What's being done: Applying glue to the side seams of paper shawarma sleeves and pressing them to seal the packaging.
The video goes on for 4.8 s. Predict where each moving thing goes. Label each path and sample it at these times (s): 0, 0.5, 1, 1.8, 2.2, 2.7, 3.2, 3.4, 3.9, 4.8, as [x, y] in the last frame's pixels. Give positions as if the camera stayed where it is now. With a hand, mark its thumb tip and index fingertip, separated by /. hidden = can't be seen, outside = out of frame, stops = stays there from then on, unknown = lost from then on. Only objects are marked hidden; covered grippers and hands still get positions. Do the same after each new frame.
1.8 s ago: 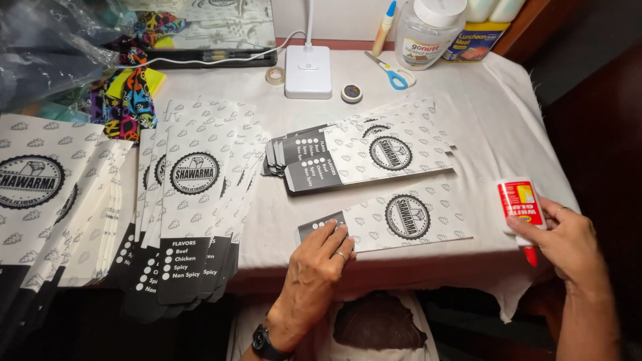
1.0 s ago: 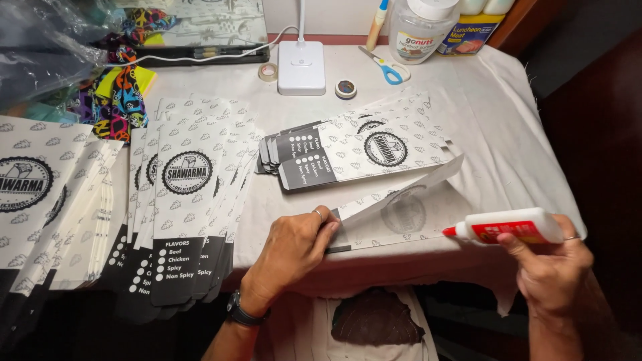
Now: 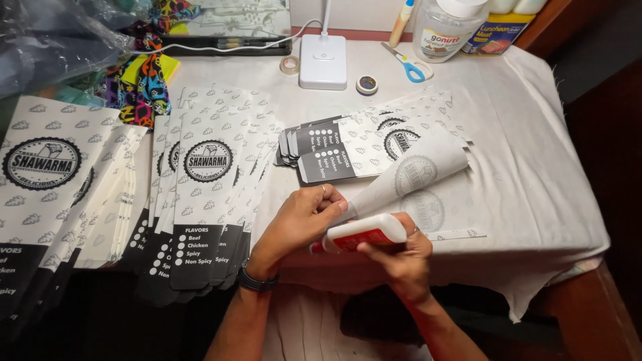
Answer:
white glue bottle with red cap: [361, 235] [399, 271] [541, 232] [538, 206] [538, 206] [536, 210] [607, 248] [576, 249] [583, 254] [470, 240]
paper shawarma sleeve: [399, 201] [401, 215] [400, 213] [383, 154] [389, 158] stops
paper shawarma sleeve: [204, 195] [204, 195] [204, 195] [233, 188] [396, 212] [403, 220] [403, 217] [403, 218] [403, 215] [404, 208]
left hand: [345, 204]/[342, 217] [358, 255]/[369, 240] [364, 247]/[365, 239] [192, 214]/[174, 202] [350, 239]/[344, 224] [374, 244]/[367, 236] [371, 240]/[368, 234] [367, 236]/[362, 240] [365, 232]/[363, 227] [353, 206]/[350, 212]
right hand: [360, 244]/[378, 231] [403, 270]/[390, 227] [535, 220]/[535, 219] [447, 166]/[424, 161] [428, 225]/[427, 213] [529, 219]/[560, 190] [608, 251]/[614, 249] [574, 256]/[602, 248] [578, 255]/[593, 258] [465, 248]/[489, 238]

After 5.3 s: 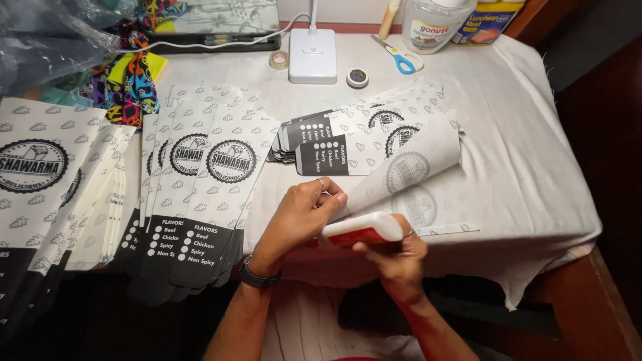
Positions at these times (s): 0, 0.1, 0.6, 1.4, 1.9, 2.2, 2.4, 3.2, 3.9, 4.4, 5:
white glue bottle with red cap: [359, 232] [391, 233] [471, 254] [530, 195] [530, 195] [528, 213] [549, 207] [506, 201] [396, 219] [449, 197] [529, 194]
paper shawarma sleeve: [373, 150] [373, 150] [373, 150] [379, 153] [369, 127] stops
paper shawarma sleeve: [393, 194] [394, 198] [393, 209] hidden hidden hidden hidden hidden hidden hidden hidden
paper shawarma sleeve: [222, 191] [222, 191] [222, 191] [208, 191] [381, 172] [382, 180] [383, 195] [388, 195] [381, 189] [379, 197] [380, 198]
left hand: [342, 196]/[339, 206] [345, 201]/[344, 209] [359, 245]/[365, 225] [183, 224]/[162, 212] [355, 209]/[352, 186] [355, 213]/[352, 195] [354, 227]/[350, 215] [342, 207]/[337, 215] [329, 189]/[330, 203] [342, 204]/[338, 210] [364, 216]/[355, 206]
right hand: [356, 246]/[374, 231] [394, 246]/[407, 237] [483, 253]/[474, 225] [409, 190]/[416, 151] [510, 192]/[524, 168] [520, 207]/[529, 202] [557, 207]/[558, 200] [501, 208]/[527, 203] [394, 231]/[415, 213] [461, 207]/[476, 203] [382, 254]/[386, 211]

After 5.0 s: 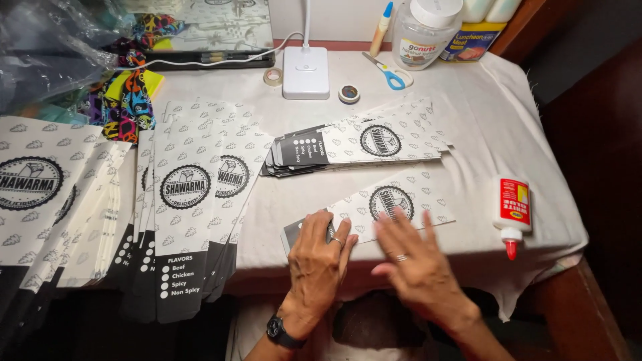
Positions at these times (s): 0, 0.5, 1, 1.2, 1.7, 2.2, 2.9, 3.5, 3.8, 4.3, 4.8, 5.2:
white glue bottle with red cap: [514, 209] [514, 209] [514, 209] [514, 209] [514, 209] [513, 196] [546, 215] [564, 236] [557, 240] [530, 236] [508, 229] [495, 227]
paper shawarma sleeve: [369, 213] [370, 211] [365, 213] [365, 214] [366, 140] [356, 139] stops
paper shawarma sleeve: [184, 216] [184, 216] [184, 216] [184, 216] [231, 197] [370, 213] [369, 223] [373, 221] [374, 223] [378, 217] stops
left hand: [354, 231]/[344, 221] [296, 250]/[298, 212] [371, 262]/[363, 223] [367, 257]/[358, 228] [198, 225]/[176, 203] [331, 241]/[330, 220] [358, 254]/[349, 238] [358, 244]/[344, 243] [360, 250]/[348, 249] [352, 219]/[340, 223] stops
right hand: [372, 268]/[375, 225] [424, 252]/[451, 200] [364, 243]/[361, 189] [407, 189]/[428, 158] [395, 165]/[383, 139] [481, 207]/[483, 198] [559, 219]/[543, 212] [572, 244]/[574, 236] [563, 245]/[561, 248] [536, 243]/[562, 232] [506, 234]/[536, 232] [493, 233]/[521, 225]

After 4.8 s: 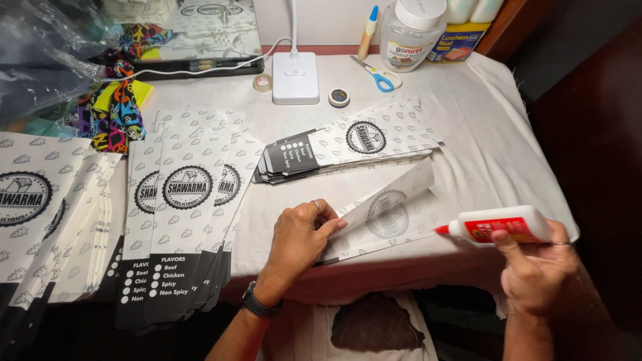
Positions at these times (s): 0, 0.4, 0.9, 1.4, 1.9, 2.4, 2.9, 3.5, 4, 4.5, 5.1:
white glue bottle with red cap: [499, 227] [486, 225] [349, 251] [505, 205] [510, 206] stops
paper shawarma sleeve: [371, 219] [370, 218] [368, 212] [372, 217] [368, 226] [366, 223] [367, 222] [365, 222] [365, 224] [363, 223] [365, 188]
paper shawarma sleeve: [184, 215] [184, 215] [184, 215] [184, 215] [184, 215] [184, 215] [184, 215] [184, 215] [184, 215] [184, 215] [248, 195]
left hand: [345, 221]/[333, 226] [342, 218]/[330, 224] [339, 215]/[328, 221] [347, 229]/[333, 228] [323, 264]/[328, 257] [320, 263]/[327, 250] [326, 257]/[328, 251] [333, 259]/[328, 252] [367, 223]/[354, 203] [301, 245]/[261, 227] [202, 221]/[189, 198]
right hand: [497, 232]/[525, 228] [484, 231]/[511, 221] [350, 264]/[369, 245] [513, 196]/[518, 198] [450, 244]/[437, 231] [427, 239]/[420, 233] [424, 238]/[421, 235] [369, 241]/[361, 220] [380, 247]/[377, 188] [405, 190]/[430, 163] [408, 211]/[395, 197]

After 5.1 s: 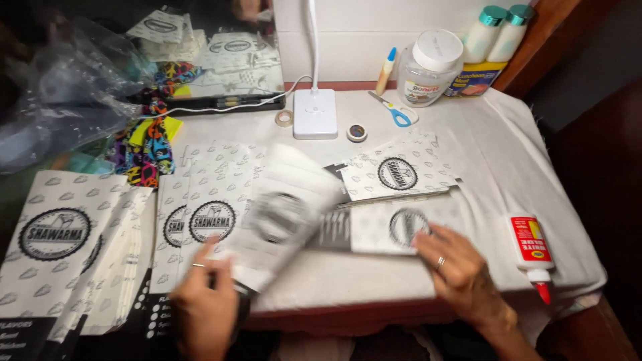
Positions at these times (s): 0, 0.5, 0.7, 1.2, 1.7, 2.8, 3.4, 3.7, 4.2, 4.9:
white glue bottle with red cap: [532, 250] [525, 246] [534, 256] [558, 267] [575, 276] [521, 264] [365, 276] [468, 255] [525, 246] [525, 246]
paper shawarma sleeve: [384, 227] [380, 178] stops
paper shawarma sleeve: [269, 229] [385, 248] [386, 252] [388, 255] [390, 249] [396, 245] [395, 237] [390, 248] stops
left hand: [226, 258]/[216, 236] [354, 262]/[352, 247] [376, 280]/[372, 258] [394, 300]/[377, 273] [381, 266]/[370, 267] [359, 241]/[360, 248] [357, 236]/[357, 244] [371, 264]/[372, 259] [366, 279]/[361, 271] [343, 279]/[347, 276]
right hand: [429, 253]/[415, 240] [506, 244]/[523, 247] [538, 256]/[556, 244] [566, 271]/[587, 261] [581, 280]/[605, 267] [519, 269]/[550, 265] [363, 289]/[382, 271] [482, 262]/[497, 253] [452, 275]/[445, 261] [444, 269]/[440, 264]

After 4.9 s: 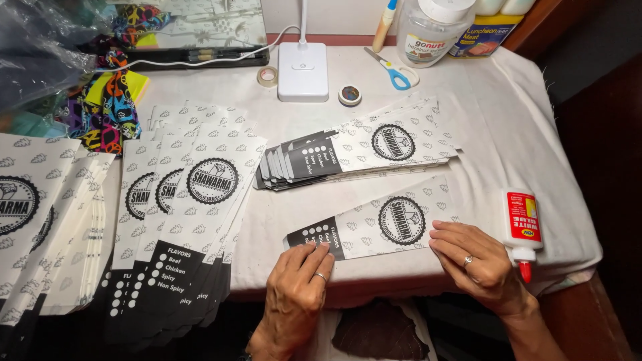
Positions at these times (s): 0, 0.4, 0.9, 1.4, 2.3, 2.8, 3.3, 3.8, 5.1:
white glue bottle with red cap: [523, 225] [523, 225] [523, 225] [523, 225] [523, 225] [521, 228] [546, 246] [527, 242] [506, 216]
paper shawarma sleeve: [377, 226] [376, 223] [376, 223] [374, 225] [371, 219] [370, 153] stops
paper shawarma sleeve: [199, 210] [199, 210] [199, 210] [199, 210] [198, 212] [382, 226] [379, 229] [384, 224] [378, 231]
left hand: [325, 258]/[329, 255] [328, 264]/[346, 252] [333, 264]/[337, 258] [317, 249]/[281, 220] [164, 248]/[151, 224] [326, 253]/[332, 226] [348, 257]/[346, 248] [337, 227]/[330, 226] [346, 273]/[368, 247]
right hand: [435, 248]/[431, 243] [414, 239]/[409, 229] [395, 247]/[401, 184] [400, 251]/[429, 175] [395, 246]/[392, 226] [502, 223]/[516, 210] [552, 253]/[585, 244] [521, 247]/[561, 239] [519, 214]/[538, 223]

